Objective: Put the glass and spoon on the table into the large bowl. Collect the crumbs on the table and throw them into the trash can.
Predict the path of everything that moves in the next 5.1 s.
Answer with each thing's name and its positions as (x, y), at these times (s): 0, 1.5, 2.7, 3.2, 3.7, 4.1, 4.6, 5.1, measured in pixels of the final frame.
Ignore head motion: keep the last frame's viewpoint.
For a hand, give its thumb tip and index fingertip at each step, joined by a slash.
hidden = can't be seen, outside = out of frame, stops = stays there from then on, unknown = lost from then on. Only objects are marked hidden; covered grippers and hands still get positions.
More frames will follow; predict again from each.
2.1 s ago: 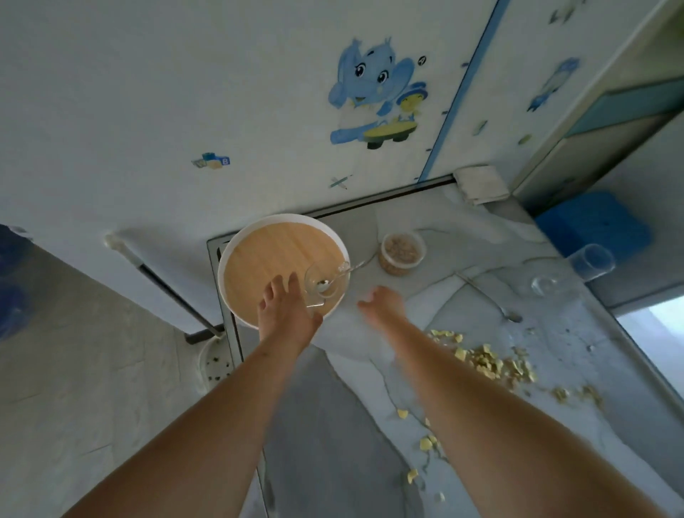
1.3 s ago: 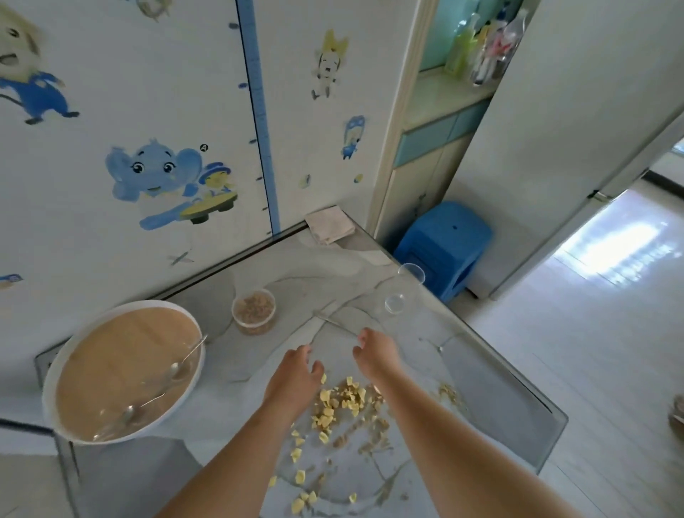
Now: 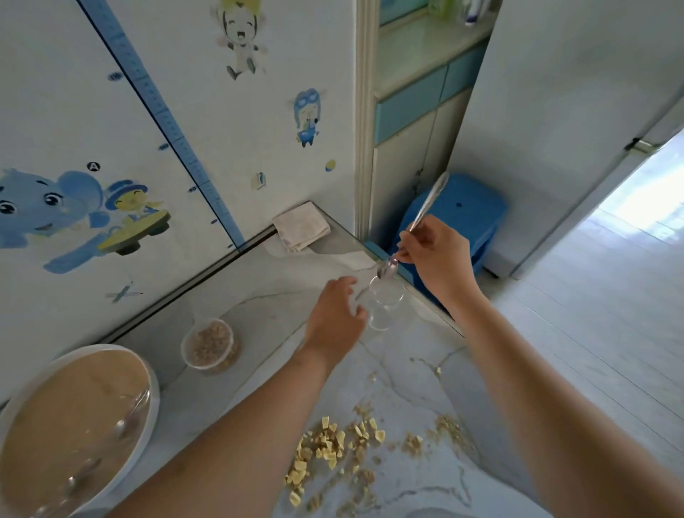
long metal spoon: (415, 223) (187, 276) (28, 458) (29, 467) (18, 480) (9, 490) stops
tall clear glass: (384, 301) (171, 288) (23, 472) (22, 479) (19, 494) stops
left hand: (361, 304)/(354, 277) (158, 312)/(137, 265) outside outside outside (137, 495)/(151, 453) (256, 475)/(259, 447) (260, 477)/(267, 455)
right hand: (406, 233)/(408, 240) (155, 288)/(171, 277) outside outside outside/(20, 476) (241, 492)/(254, 460) (290, 451)/(303, 431) (294, 450)/(296, 449)

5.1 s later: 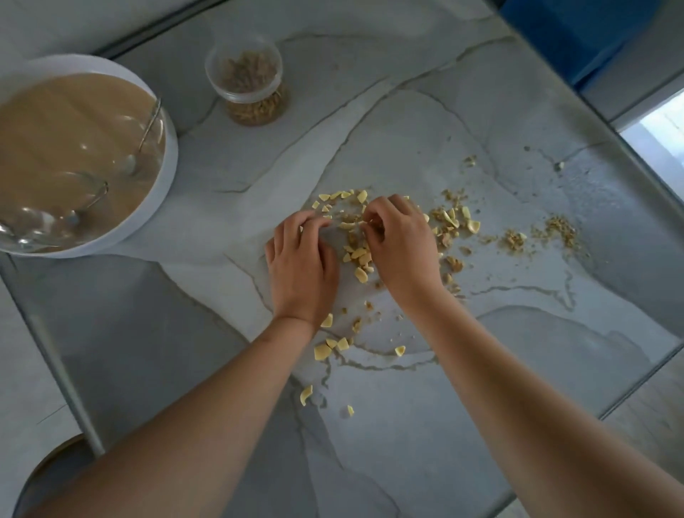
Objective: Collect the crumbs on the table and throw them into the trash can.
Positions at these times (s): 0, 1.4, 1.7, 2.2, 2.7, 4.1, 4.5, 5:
handful of yellow crumbs: (360, 246) (311, 272) (322, 274) (286, 277) (284, 288) (290, 296) (317, 296) (307, 286)
left hand: (321, 246)/(328, 225) (304, 253)/(324, 245) (310, 252)/(337, 246) (278, 258)/(295, 252) (275, 269)/(294, 260) (289, 271)/(293, 285) (313, 268)/(338, 273) (308, 250)/(312, 268)
right hand: (366, 223)/(369, 222) (370, 253)/(365, 248) (365, 249)/(365, 245) (344, 279)/(356, 255) (368, 266)/(361, 258) (345, 321)/(358, 312) (335, 291)/(334, 283) (344, 238)/(353, 235)

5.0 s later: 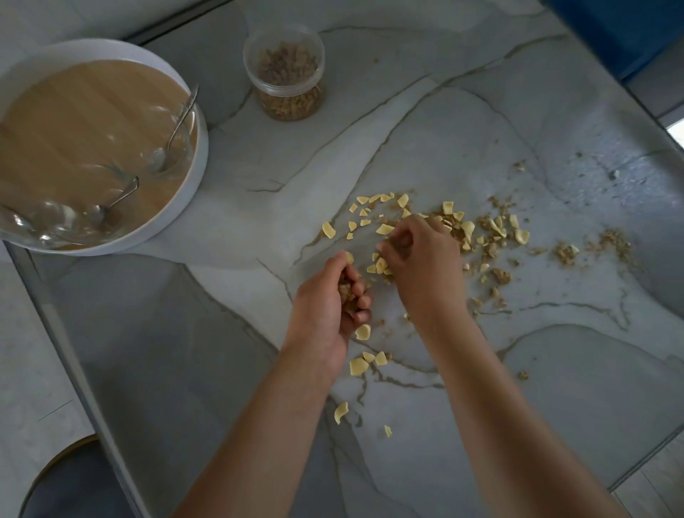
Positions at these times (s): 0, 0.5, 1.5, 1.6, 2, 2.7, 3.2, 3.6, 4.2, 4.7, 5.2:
handful of yellow crumbs: (347, 296) (365, 278) (385, 281) (386, 282) (400, 287) (418, 283) (434, 287) (438, 260) (431, 268) (437, 269) (416, 269)
left hand: (350, 256)/(357, 278) (365, 250)/(389, 246) (385, 258)/(402, 264) (387, 261)/(405, 265) (397, 259)/(422, 263) (418, 260)/(434, 272) (431, 259)/(460, 265) (441, 237)/(454, 250) (437, 244)/(449, 255) (443, 244)/(451, 259) (419, 238)/(428, 256)
right hand: (384, 244)/(393, 241) (403, 231)/(397, 232) (456, 239)/(453, 230) (457, 240)/(455, 231) (488, 233)/(477, 226) (483, 293)/(492, 290) (503, 249)/(512, 243) (495, 252)/(503, 243) (505, 256)/(513, 242) (466, 239)/(479, 212) (436, 227)/(441, 220)

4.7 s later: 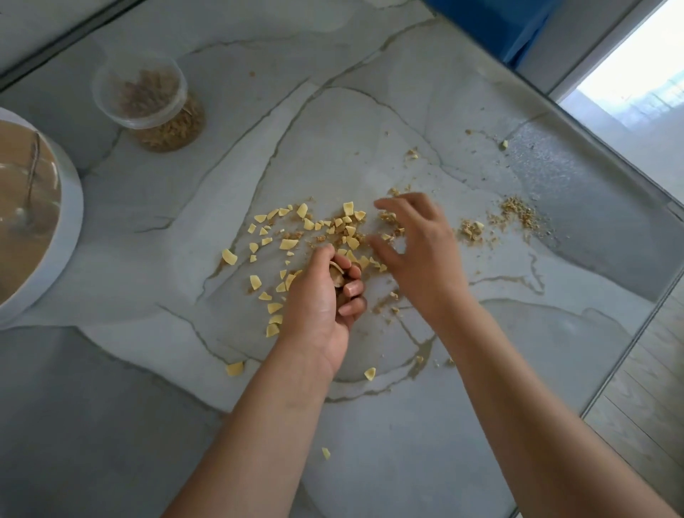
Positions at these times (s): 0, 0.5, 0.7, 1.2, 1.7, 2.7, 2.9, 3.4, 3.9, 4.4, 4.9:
handful of yellow crumbs: (337, 277) (315, 281) (300, 279) (283, 282) (287, 292) (269, 289) (259, 290) (241, 303) (199, 320) (214, 351) (166, 388)
left hand: (340, 249)/(345, 264) (315, 249)/(320, 266) (302, 251)/(306, 267) (288, 254)/(291, 268) (284, 258)/(295, 268) (271, 258)/(277, 262) (259, 260)/(266, 264) (246, 274)/(253, 275) (202, 288)/(199, 300) (211, 314)/(221, 327) (179, 351)/(165, 368)
right hand: (370, 238)/(377, 208) (340, 231)/(343, 223) (345, 227)/(344, 224) (341, 222)/(343, 226) (344, 235)/(346, 232) (353, 263)/(350, 257) (361, 259)/(354, 253) (236, 292)/(224, 282) (286, 285)/(286, 280) (235, 325)/(235, 318) (269, 399)/(272, 354)

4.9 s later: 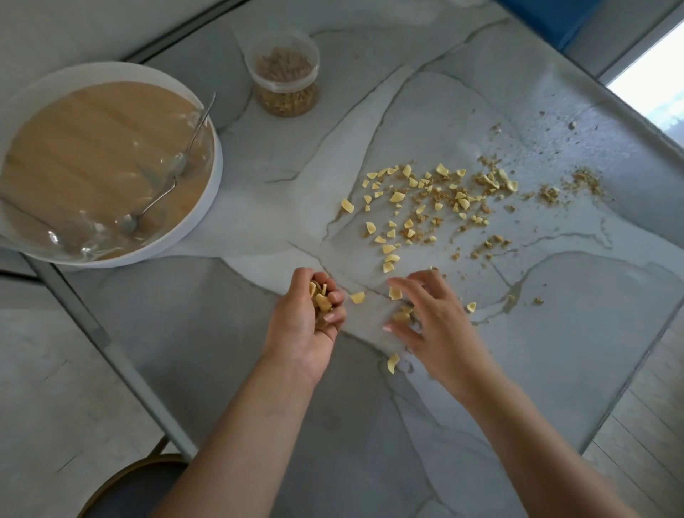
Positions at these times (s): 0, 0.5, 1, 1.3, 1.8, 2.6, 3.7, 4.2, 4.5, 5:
handful of yellow crumbs: (321, 301) (329, 321) (344, 321) (333, 313) (329, 312) (309, 299) (296, 241) (308, 234) (324, 233) (400, 217)
left hand: (326, 274)/(324, 282) (333, 291)/(333, 302) (346, 292)/(352, 296) (340, 283)/(339, 288) (335, 279)/(335, 287) (314, 268)/(314, 277) (301, 213)/(302, 218) (313, 206)/(315, 212) (329, 206)/(331, 208) (406, 194)/(407, 199)
right hand: (386, 326)/(388, 289) (394, 315)/(395, 308) (365, 317)/(373, 311) (399, 330)/(409, 325) (377, 330)/(383, 322) (358, 285)/(360, 286) (343, 207)/(341, 198) (362, 199)/(361, 189) (375, 205)/(369, 204) (409, 218)/(414, 217)

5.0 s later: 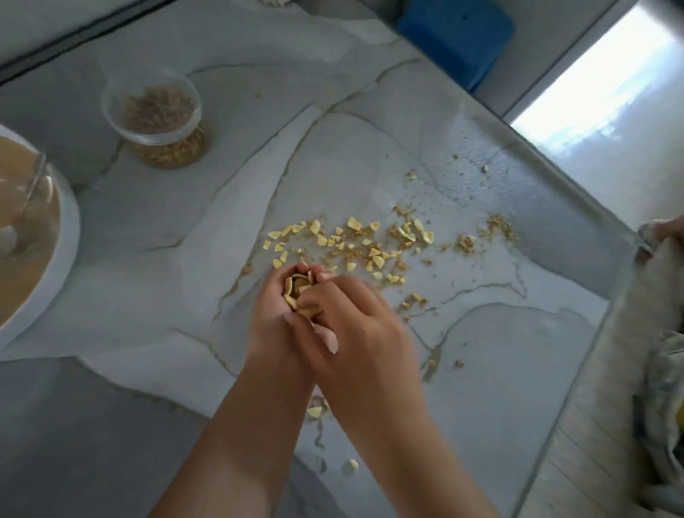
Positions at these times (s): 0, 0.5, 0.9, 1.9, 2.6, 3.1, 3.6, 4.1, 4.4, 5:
handful of yellow crumbs: (300, 292) (375, 275) (381, 279) (355, 336) (326, 334) (329, 333) (398, 370) outside hidden hidden
left hand: (308, 263)/(307, 271) (378, 243)/(382, 245) (382, 246)/(389, 249) (352, 296)/(356, 305) (325, 294)/(326, 303) (325, 294)/(329, 302) (379, 317)/(407, 321) (618, 499)/outside unknown
right hand: (298, 309)/(304, 307) (429, 237)/(438, 226) (438, 226)/(448, 227) (364, 219)/(361, 219) (316, 229)/(316, 226) (330, 227)/(334, 221) (376, 385)/(374, 377) outside unknown

